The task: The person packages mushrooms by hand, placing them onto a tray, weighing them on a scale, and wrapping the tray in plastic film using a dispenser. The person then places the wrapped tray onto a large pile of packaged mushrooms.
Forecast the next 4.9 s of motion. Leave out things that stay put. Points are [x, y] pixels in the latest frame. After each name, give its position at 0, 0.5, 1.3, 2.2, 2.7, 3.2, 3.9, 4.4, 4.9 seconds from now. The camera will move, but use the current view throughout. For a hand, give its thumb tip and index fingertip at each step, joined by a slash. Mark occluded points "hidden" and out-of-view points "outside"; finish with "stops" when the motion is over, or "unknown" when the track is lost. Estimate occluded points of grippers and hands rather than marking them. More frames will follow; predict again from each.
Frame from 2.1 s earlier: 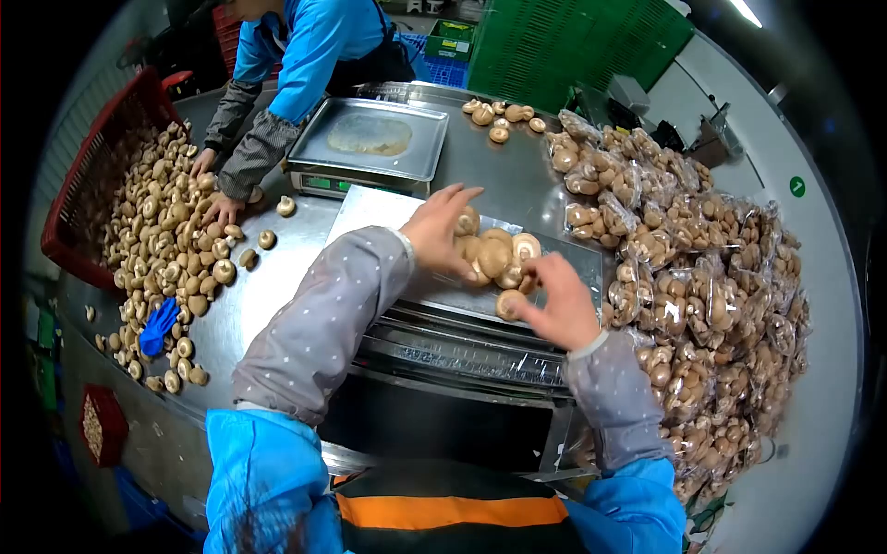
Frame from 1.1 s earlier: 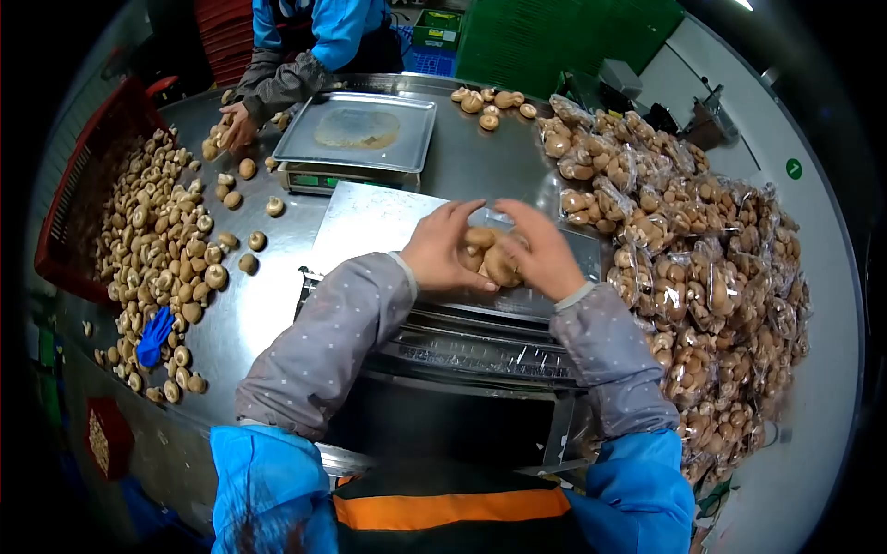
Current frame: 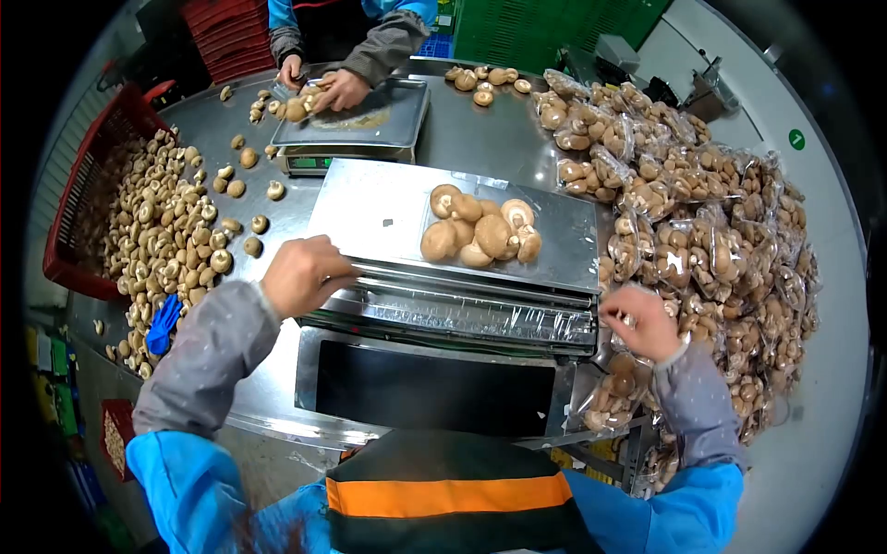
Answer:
clear tray of brown mushrooms: [480, 230] [480, 230] [483, 234] [457, 397] [471, 411] [459, 440] [629, 183] [577, 122] [577, 122]
clear plastic wrapping film: [471, 316] [464, 323] [483, 241] [454, 382] [461, 311] stops
left hand: [341, 280]/[356, 269] [347, 295]/[361, 301] [433, 183]/[431, 212] [371, 355]/[374, 373] [437, 386]/[436, 387] [510, 455]/[525, 429] [450, 392]/[458, 390] [396, 344]/[401, 337] [312, 197]/[294, 176]
right hand: [610, 319]/[600, 307] [611, 334]/[600, 334] [539, 197]/[541, 229] [543, 392]/[533, 404] [497, 404]/[491, 402] [478, 499]/[456, 431] [690, 204]/[673, 198] [611, 222]/[592, 218] [613, 312]/[597, 303]

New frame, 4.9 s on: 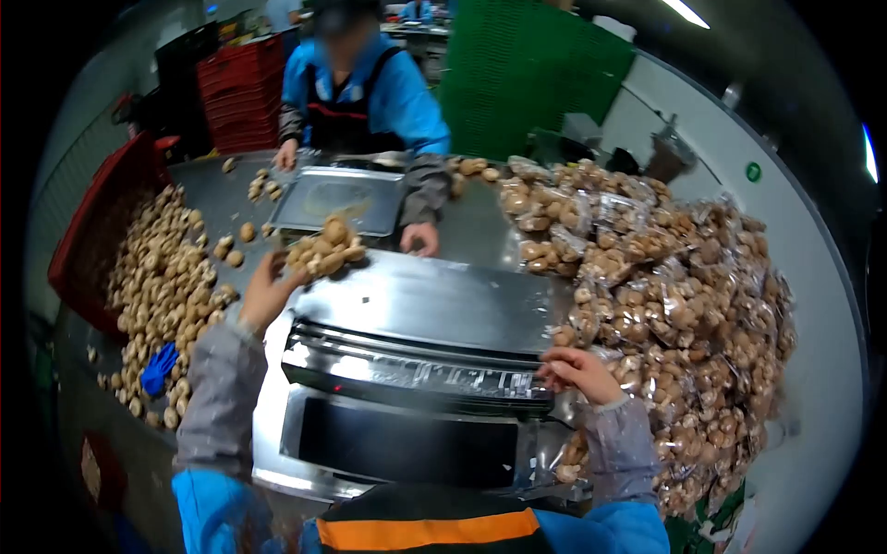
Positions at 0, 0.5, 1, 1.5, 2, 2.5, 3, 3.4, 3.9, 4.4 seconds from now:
clear tray of brown mushrooms: [324, 252] [328, 246] [419, 275] [463, 289] [446, 291] [444, 299] [440, 306] stops
clear plastic wrapping film: [423, 374] [423, 374] [423, 374] [423, 374] [423, 374] [423, 374] [423, 374] [423, 374] [435, 373] [455, 277]
left hand: [306, 272]/[292, 254] [345, 244]/[305, 213] [433, 299]/[425, 254] [467, 314]/[473, 268] [435, 267]/[436, 249] [446, 296]/[443, 274] [437, 307]/[439, 276] [424, 293]/[423, 270] [358, 359]/[379, 350] [352, 204]/[372, 208]
right hand: [555, 364]/[543, 359] [547, 397]/[534, 391] [540, 367]/[532, 358] [488, 301]/[488, 270] [457, 274]/[471, 249] [456, 288]/[467, 269] [454, 294]/[463, 269] [473, 290]/[481, 269] [524, 380]/[515, 377] [576, 241]/[566, 236]

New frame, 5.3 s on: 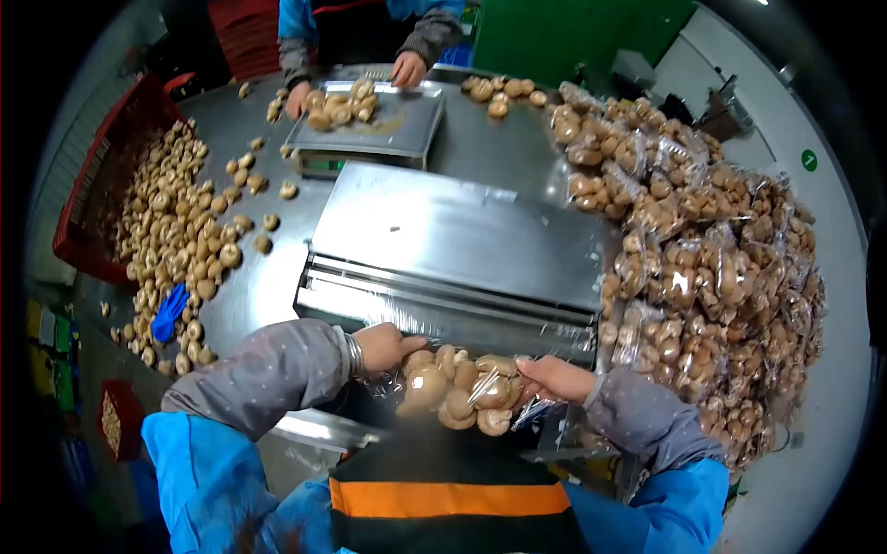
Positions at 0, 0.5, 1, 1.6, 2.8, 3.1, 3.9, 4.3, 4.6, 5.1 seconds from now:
clear tray of brown mushrooms: [462, 388] [444, 418] [434, 421] [456, 510] hidden hidden hidden hidden hidden hidden
clear tray of brown mushrooms: [340, 107] [340, 107] [340, 107] [340, 107] [340, 107] [378, 168] [476, 240] [465, 238] stops
clear plastic wrapping film: [464, 353] [440, 398] [430, 398] [455, 325] stops
left hand: [426, 337]/[397, 361] [370, 366]/[369, 384] [364, 367]/[363, 365] [484, 502]/[510, 478] [483, 387]/[477, 362] [381, 182]/[323, 144] [448, 216]/[437, 166] [440, 200]/[443, 178] [428, 207]/[430, 189] [447, 202]/[455, 185]
right hand: [518, 355]/[511, 391] [538, 407]/[532, 412] [520, 392]/[526, 401] [444, 458]/[445, 452] [741, 439]/[747, 451] [635, 244]/[652, 224] [500, 211]/[504, 186] [501, 217]/[507, 194] [493, 230]/[501, 203] [453, 277]/[454, 244]

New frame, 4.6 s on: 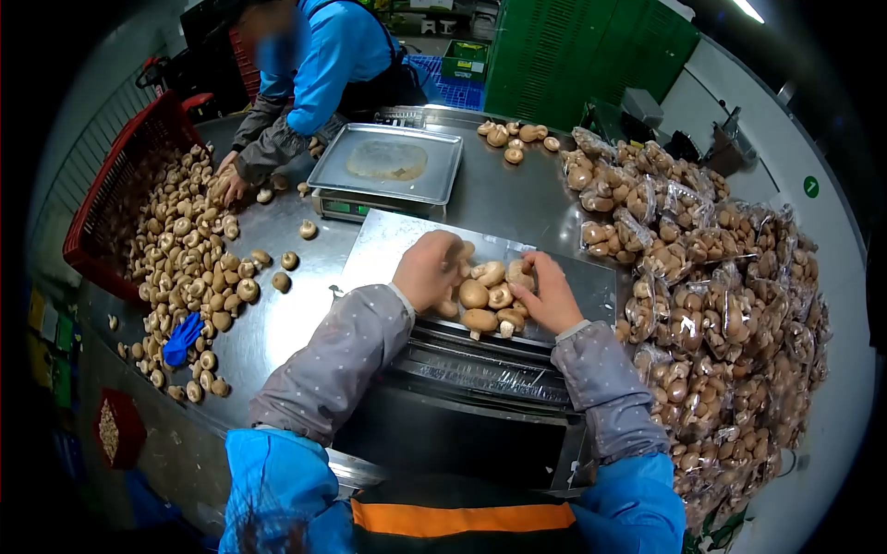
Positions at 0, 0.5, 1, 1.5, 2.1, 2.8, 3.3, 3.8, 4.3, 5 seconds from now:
clear tray of brown mushrooms: [485, 294] [490, 293] [490, 293] [499, 300] [509, 298] [509, 298] [500, 332] [464, 464] [461, 465] [485, 536]
clear plastic wrapping film: [474, 374] [474, 374] [474, 374] [474, 374] [488, 374] [511, 288] [501, 335] [467, 453] [462, 445] [486, 371]
left hand: [455, 263]/[457, 247] [474, 260]/[481, 242] [482, 259]/[483, 259] [505, 270]/[505, 266] [393, 344]/[425, 337] [455, 222]/[458, 218] [467, 276]/[440, 309] [432, 435]/[414, 434] [370, 416]/[366, 425] [491, 549]/[515, 534]
right hand: [516, 286]/[525, 261] [480, 333]/[482, 304] [493, 308]/[495, 275] [500, 315]/[507, 270] [597, 392]/[583, 385] [581, 262]/[582, 259] [551, 292]/[551, 321] [519, 449]/[525, 475] [564, 454]/[559, 471] [554, 510]/[537, 479]

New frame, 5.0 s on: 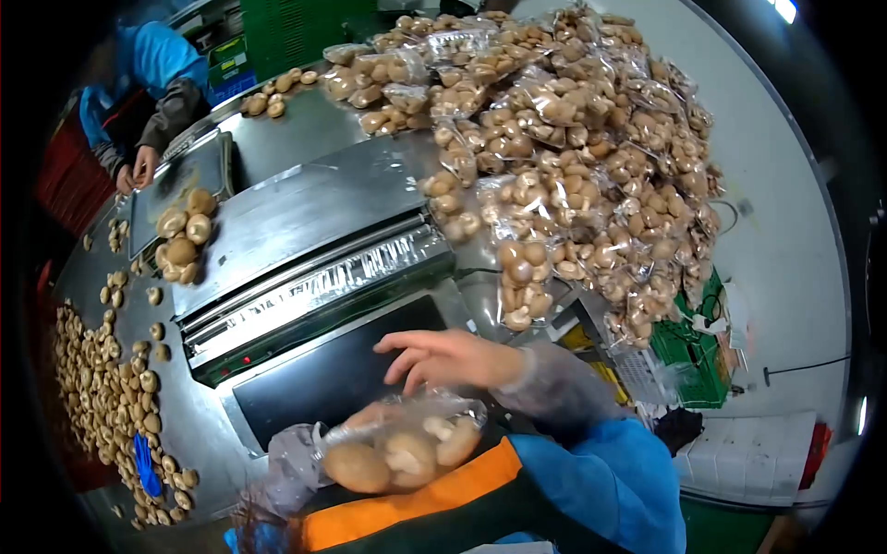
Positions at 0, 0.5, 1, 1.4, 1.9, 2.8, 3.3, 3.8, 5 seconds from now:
clear tray of brown mushrooms: [402, 446] [641, 202] [621, 167] hidden hidden hidden hidden hidden hidden
clear tray of brown mushrooms: [183, 235] [183, 235] [183, 235] [189, 225] [276, 211] [288, 212] [277, 221] [277, 221] [357, 387]
clear plastic wrapping film: [319, 291] [319, 291] [319, 291] [319, 291] [319, 291] [319, 291] [322, 292] [302, 208] [361, 365]
left hand: [406, 457]/[421, 428] [419, 362]/[426, 366] [246, 290]/[232, 282] [189, 223]/[157, 223] [277, 222]/[243, 171] [269, 230]/[253, 185] [236, 321]/[245, 303] [220, 206]/[224, 191] [304, 393]/[295, 405]
right hand: [416, 380]/[385, 357] [672, 219]/[660, 209] [639, 182]/[651, 175] [318, 151]/[313, 135] [267, 200]/[259, 175] [283, 191]/[277, 164] [401, 244]/[394, 243] [334, 135]/[333, 130] [400, 345]/[421, 358]

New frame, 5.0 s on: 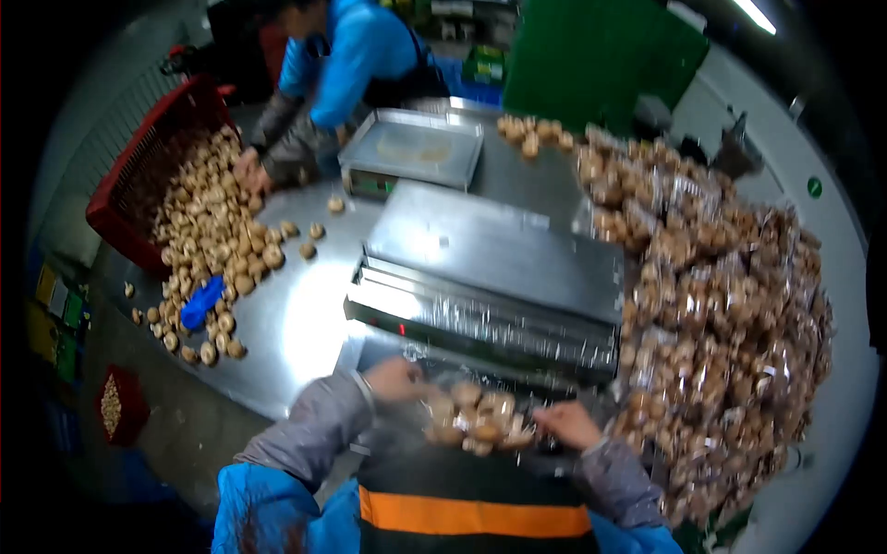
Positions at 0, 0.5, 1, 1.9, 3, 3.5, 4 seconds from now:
clear tray of brown mushrooms: [477, 418] [464, 423] [492, 472] [688, 490] hidden hidden hidden
clear plastic wrapping film: [478, 402] [470, 402] [485, 317] stops
left hand: [437, 392]/[415, 392] [380, 365]/[379, 380] [495, 440]/[488, 438] [532, 423]/[532, 435] unknown
right hand: [536, 413]/[539, 432] [580, 417]/[573, 430] [487, 474]/[481, 481] [699, 509]/[697, 492] unknown

